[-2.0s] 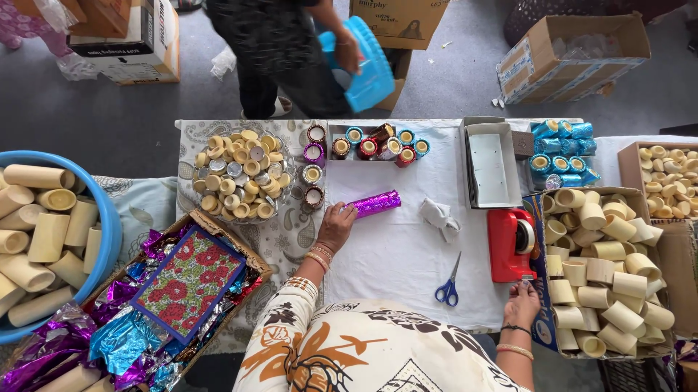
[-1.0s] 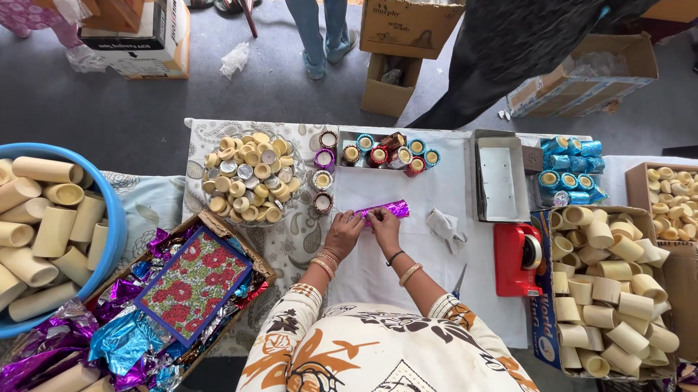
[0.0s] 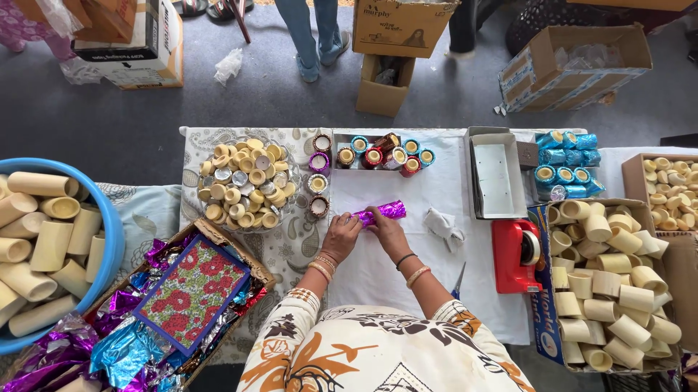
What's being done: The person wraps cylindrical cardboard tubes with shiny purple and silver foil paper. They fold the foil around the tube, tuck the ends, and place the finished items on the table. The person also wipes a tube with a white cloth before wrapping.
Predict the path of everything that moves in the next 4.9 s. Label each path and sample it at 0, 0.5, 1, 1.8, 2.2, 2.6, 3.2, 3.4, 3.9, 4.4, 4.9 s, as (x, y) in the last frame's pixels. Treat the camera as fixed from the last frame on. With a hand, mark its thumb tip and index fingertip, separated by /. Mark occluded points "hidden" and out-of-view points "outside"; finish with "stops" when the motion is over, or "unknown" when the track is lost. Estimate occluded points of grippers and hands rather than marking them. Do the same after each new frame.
left hand: (358, 229)/(360, 221) (376, 228)/(376, 207) (384, 227)/(380, 200) (389, 210)/(387, 201) (386, 211)/(382, 190) (386, 210)/(384, 192) (384, 210)/(385, 197) (387, 212)/(387, 199) stops
right hand: (368, 226)/(369, 210) (395, 221)/(399, 222) (385, 224)/(400, 202) (388, 219)/(398, 207) (391, 213)/(405, 203) (391, 211)/(399, 201) (389, 210)/(395, 192) (388, 206)/(390, 193) (394, 204)/(386, 196) (400, 200)/(393, 194) (392, 205)/(390, 200)

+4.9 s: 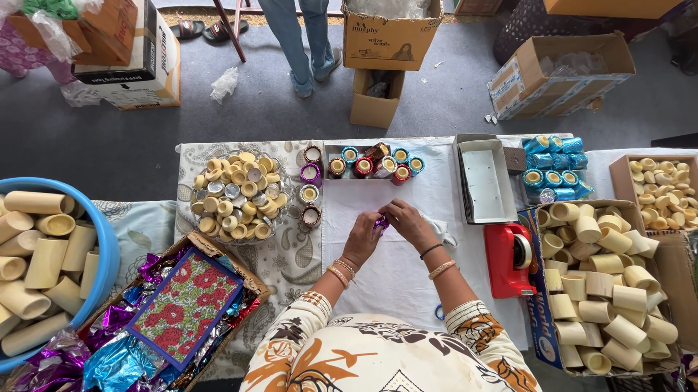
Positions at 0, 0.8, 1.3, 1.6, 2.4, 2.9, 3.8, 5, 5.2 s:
right hand: (384, 214)/(382, 210) (381, 226)/(391, 217) (384, 219)/(393, 219) (384, 217)/(393, 218) (384, 222)/(387, 211) (384, 221)/(388, 208) (386, 214)/(383, 209) (386, 230)/(381, 218) (386, 229)/(381, 218)

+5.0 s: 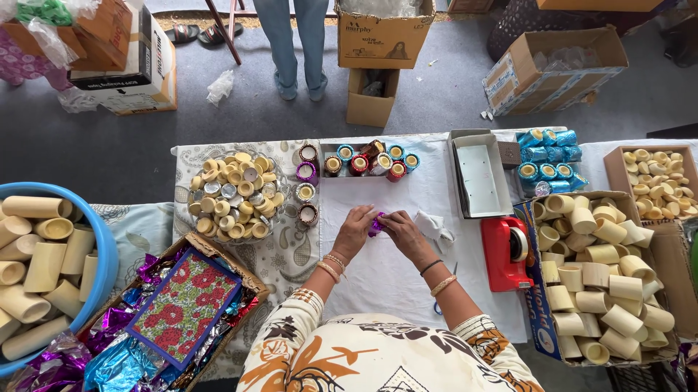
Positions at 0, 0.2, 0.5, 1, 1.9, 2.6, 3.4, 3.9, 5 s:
right hand: (382, 229)/(377, 217) (382, 227)/(378, 217) (383, 228)/(378, 220) (383, 224)/(385, 214) (532, 279)/(536, 277) (531, 272)/(530, 276) (465, 289)/(465, 285) (384, 216)/(384, 215) (383, 218)/(395, 209)

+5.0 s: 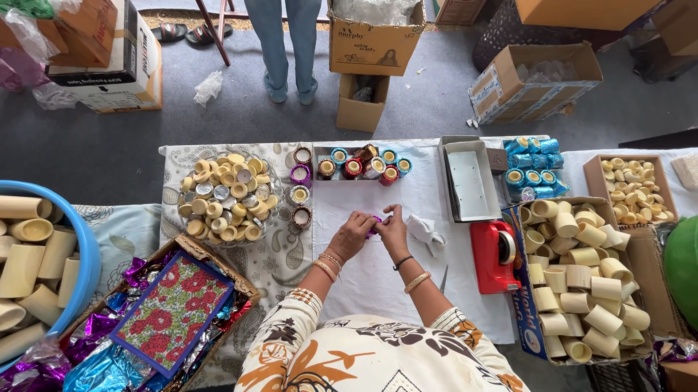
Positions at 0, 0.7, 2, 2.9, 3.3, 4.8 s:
left hand: (367, 230)/(375, 218) (364, 231)/(373, 219) (362, 223)/(362, 213) (372, 229)/(377, 211) (374, 219)/(373, 212) (370, 220)/(371, 218)
right hand: (374, 221)/(386, 212) (375, 225)/(380, 221) (385, 233)/(389, 220) (380, 235)/(380, 211) (381, 233)/(382, 217) (380, 224)/(379, 217)

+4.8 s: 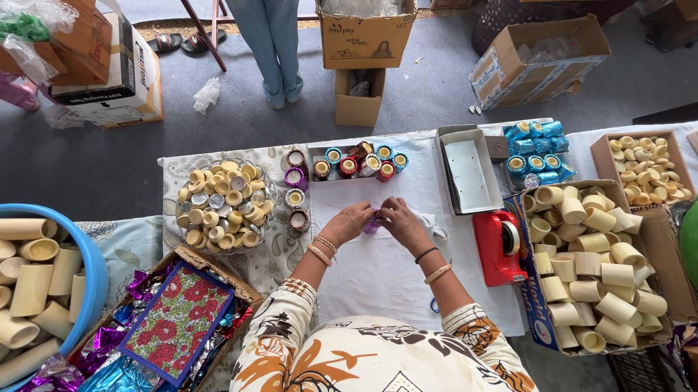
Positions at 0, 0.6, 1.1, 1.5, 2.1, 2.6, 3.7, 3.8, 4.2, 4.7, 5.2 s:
left hand: (368, 220)/(369, 217) (369, 235)/(370, 227) (370, 230)/(377, 224) (369, 231)/(377, 226) (370, 232)/(373, 228) (372, 232)/(377, 225) (371, 219)/(372, 215) (371, 219)/(372, 215) (371, 217)/(371, 216) (372, 216)/(370, 215) (370, 226)/(369, 218)

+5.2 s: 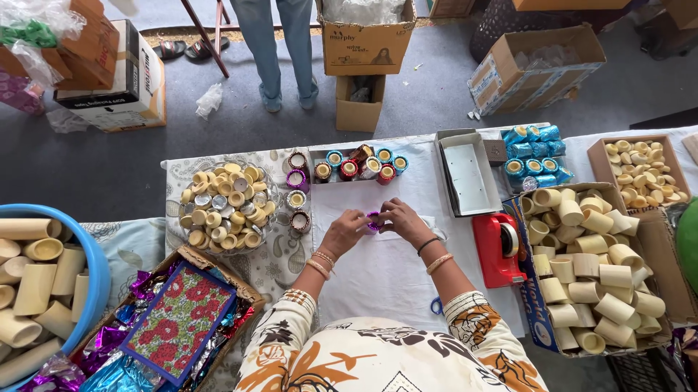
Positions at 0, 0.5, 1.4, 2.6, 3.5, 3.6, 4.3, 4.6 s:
right hand: (380, 230)/(374, 221) (381, 234)/(378, 220) (381, 230)/(379, 222) (380, 216)/(381, 214) (376, 217)/(377, 214) (376, 218)/(377, 214) (374, 213)/(378, 211) (378, 218)/(381, 214)

